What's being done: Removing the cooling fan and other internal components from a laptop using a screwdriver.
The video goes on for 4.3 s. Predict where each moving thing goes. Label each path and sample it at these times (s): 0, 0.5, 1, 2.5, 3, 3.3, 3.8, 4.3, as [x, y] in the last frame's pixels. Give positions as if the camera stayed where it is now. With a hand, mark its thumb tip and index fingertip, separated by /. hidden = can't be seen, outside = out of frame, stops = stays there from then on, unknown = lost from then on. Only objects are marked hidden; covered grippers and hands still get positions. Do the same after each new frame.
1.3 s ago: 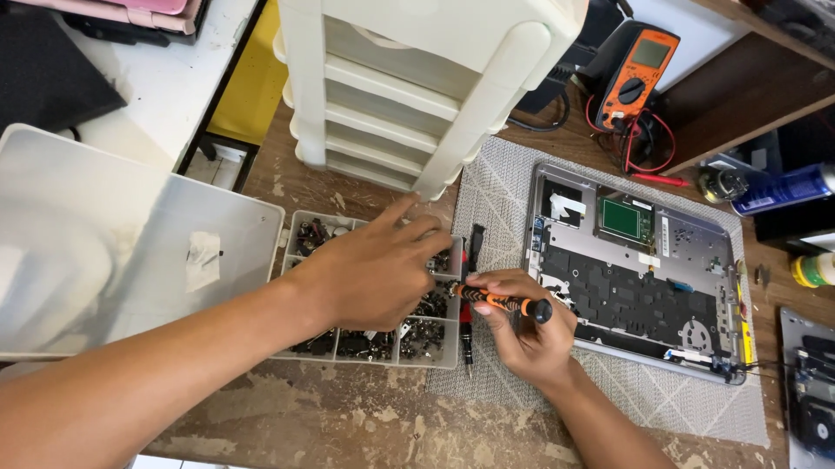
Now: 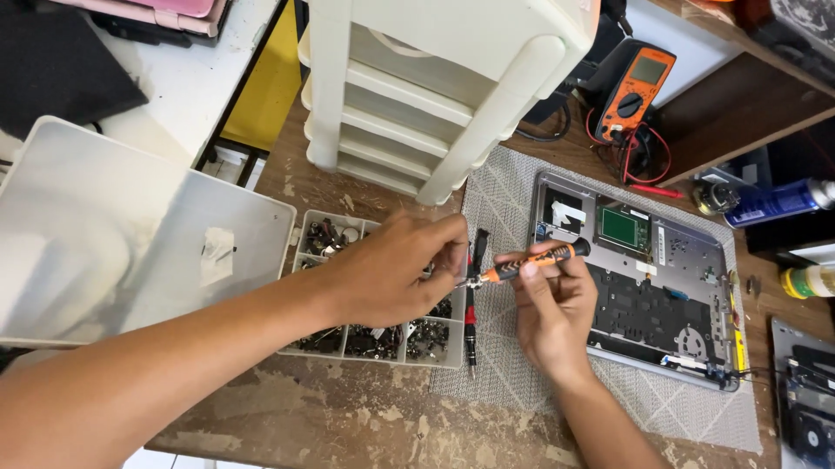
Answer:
orange and black screwdriver: [532, 262] [530, 259] [529, 259] [532, 259] [606, 252] [666, 270] [674, 283] [681, 281]
left hand: [441, 269]/[457, 275] [445, 275]/[461, 278] [448, 282]/[461, 275] [459, 287]/[468, 270] [445, 304]/[470, 287] [468, 299]/[482, 288] [568, 297]/[605, 275] [573, 280]/[602, 269]
right hand: [526, 267]/[529, 252] [533, 258]/[535, 244] [533, 258]/[533, 244] [530, 259]/[536, 244] [606, 254]/[614, 238] [649, 268]/[666, 256] [656, 285]/[673, 275] [662, 283]/[677, 272]

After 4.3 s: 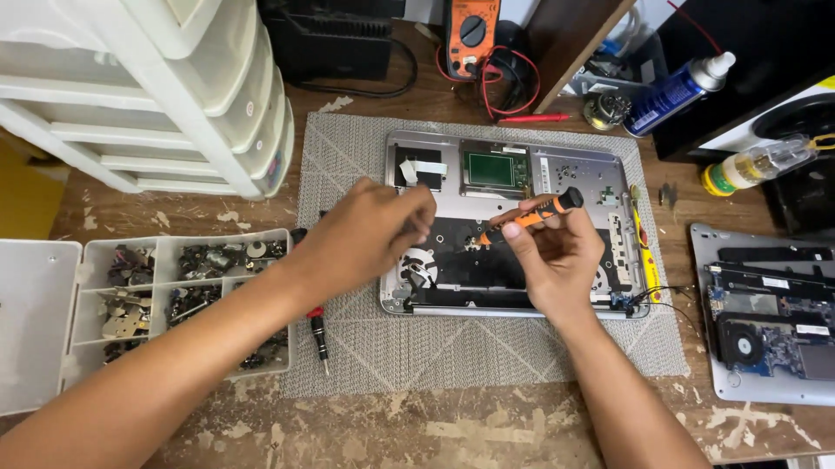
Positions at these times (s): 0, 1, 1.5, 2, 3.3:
orange and black screwdriver: [526, 218] [508, 228] [470, 250] [437, 260] [414, 274]
left hand: [411, 244]/[436, 225] [413, 311]/[422, 307] [391, 315]/[393, 320] [371, 320]/[383, 317] [379, 326]/[381, 332]
right hand: [506, 225]/[520, 208] [486, 235]/[498, 218] [457, 263]/[487, 218] [428, 280]/[468, 235] [405, 297]/[420, 258]

